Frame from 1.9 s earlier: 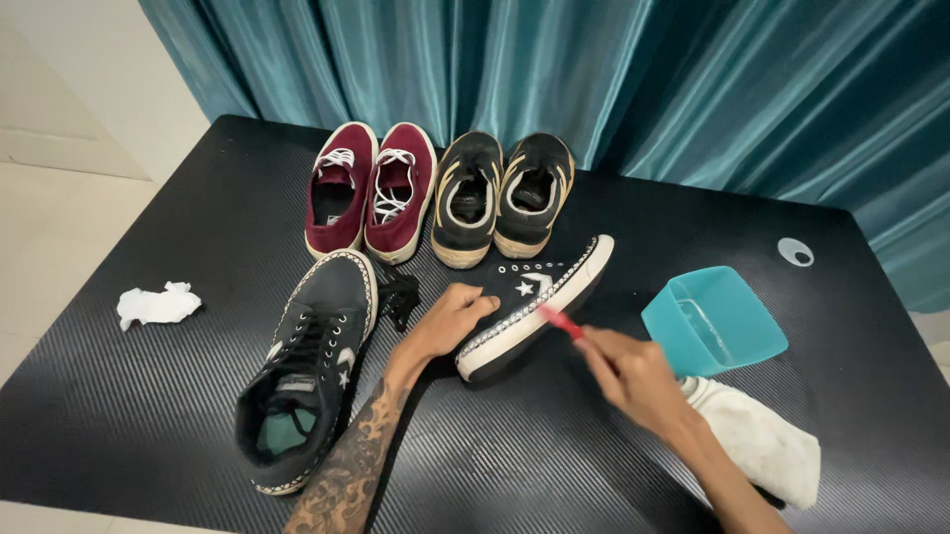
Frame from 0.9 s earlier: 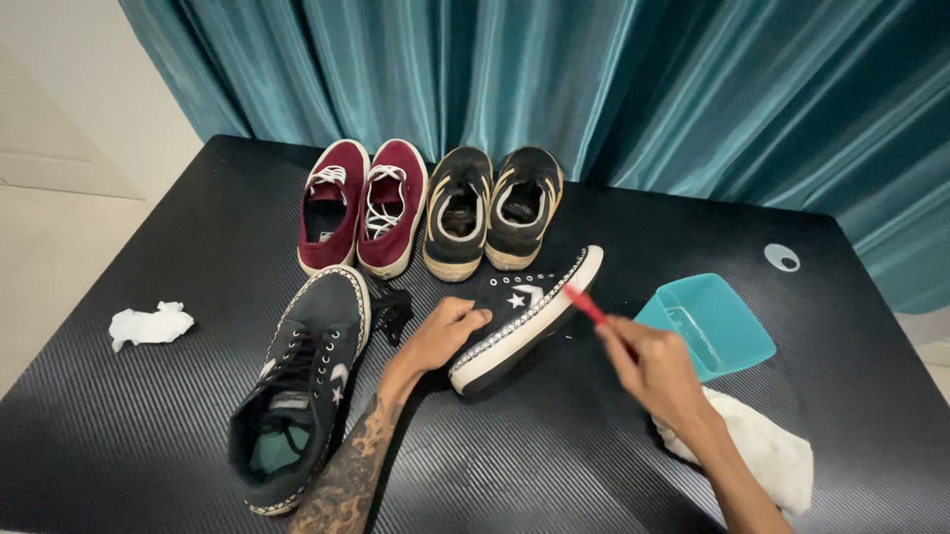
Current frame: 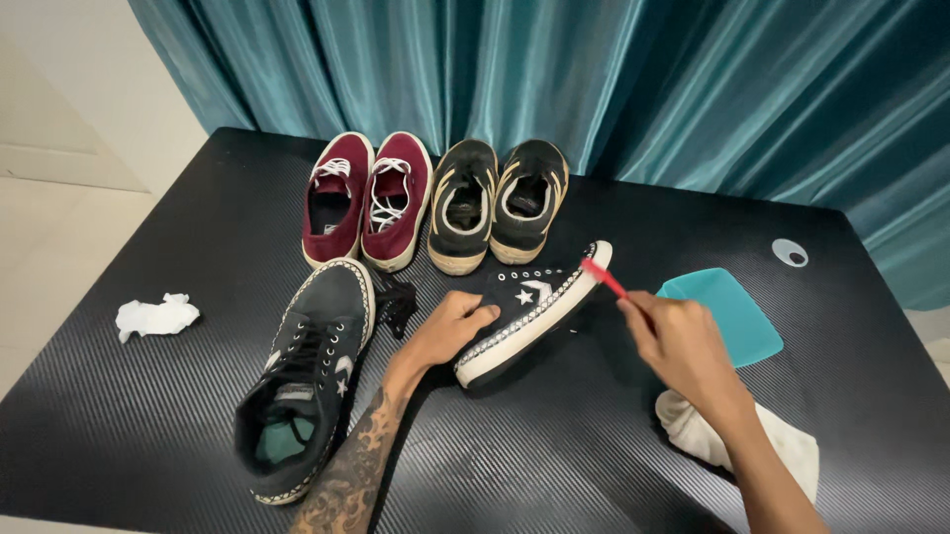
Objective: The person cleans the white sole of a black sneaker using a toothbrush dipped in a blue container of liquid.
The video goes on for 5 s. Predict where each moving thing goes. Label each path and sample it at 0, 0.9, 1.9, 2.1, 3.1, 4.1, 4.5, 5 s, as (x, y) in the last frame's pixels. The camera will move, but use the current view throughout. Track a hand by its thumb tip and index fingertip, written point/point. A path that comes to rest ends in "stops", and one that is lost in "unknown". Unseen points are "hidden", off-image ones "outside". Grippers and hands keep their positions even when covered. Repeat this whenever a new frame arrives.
black sneaker without laces: (530, 309) (532, 310) (531, 309) (522, 314) (511, 315) stops
red toothbrush: (615, 288) (601, 311) (608, 307) (617, 299) (614, 309) (629, 298) (616, 309) (620, 309)
left hand: (496, 309)/(473, 333) (494, 311)/(474, 334) (498, 309)/(476, 332) (485, 313)/(460, 327) (472, 314)/(445, 329) (477, 320)/(448, 331) stops
right hand: (622, 309)/(620, 305) (611, 331)/(600, 324) (617, 327)/(604, 317) (623, 325)/(616, 318) (619, 331)/(608, 326) (635, 317)/(623, 313) (627, 329)/(610, 328) (628, 329)/(613, 329)

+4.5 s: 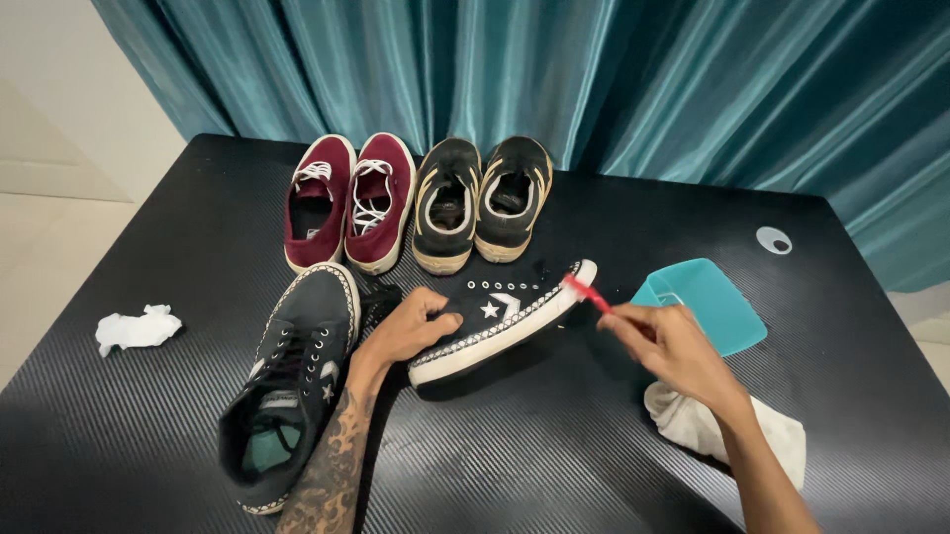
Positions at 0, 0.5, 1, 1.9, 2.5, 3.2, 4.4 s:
red toothbrush: (600, 304) (603, 303) (599, 310) (717, 308) (734, 293) (612, 307) (613, 305)
right hand: (611, 323)/(594, 323) (612, 324)/(598, 324) (609, 333)/(592, 335) (724, 319)/(730, 317) (737, 308)/(743, 305) (619, 324)/(607, 321) (620, 323)/(608, 314)

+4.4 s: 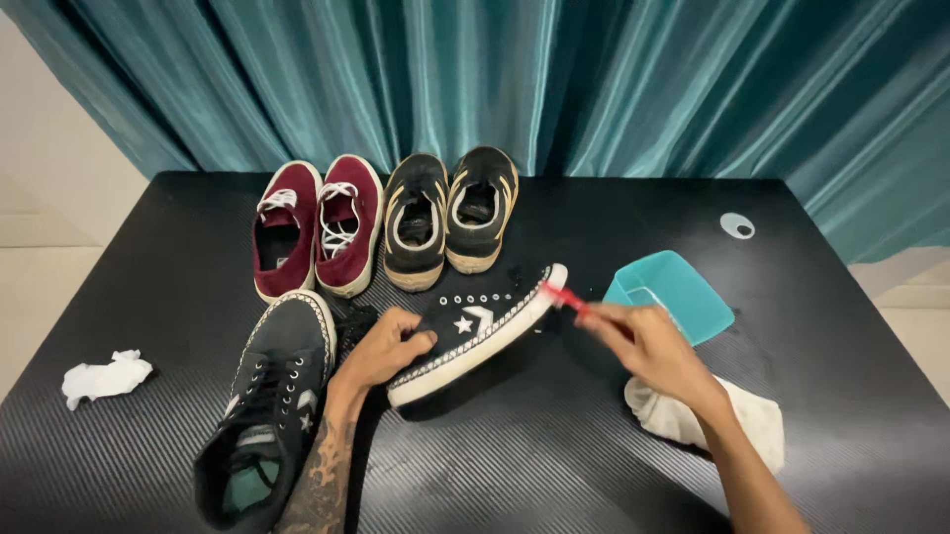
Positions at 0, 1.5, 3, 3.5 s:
left hand: (438, 341)/(414, 357) (437, 342)/(416, 357) (452, 298)/(438, 320) (438, 302)/(423, 310)

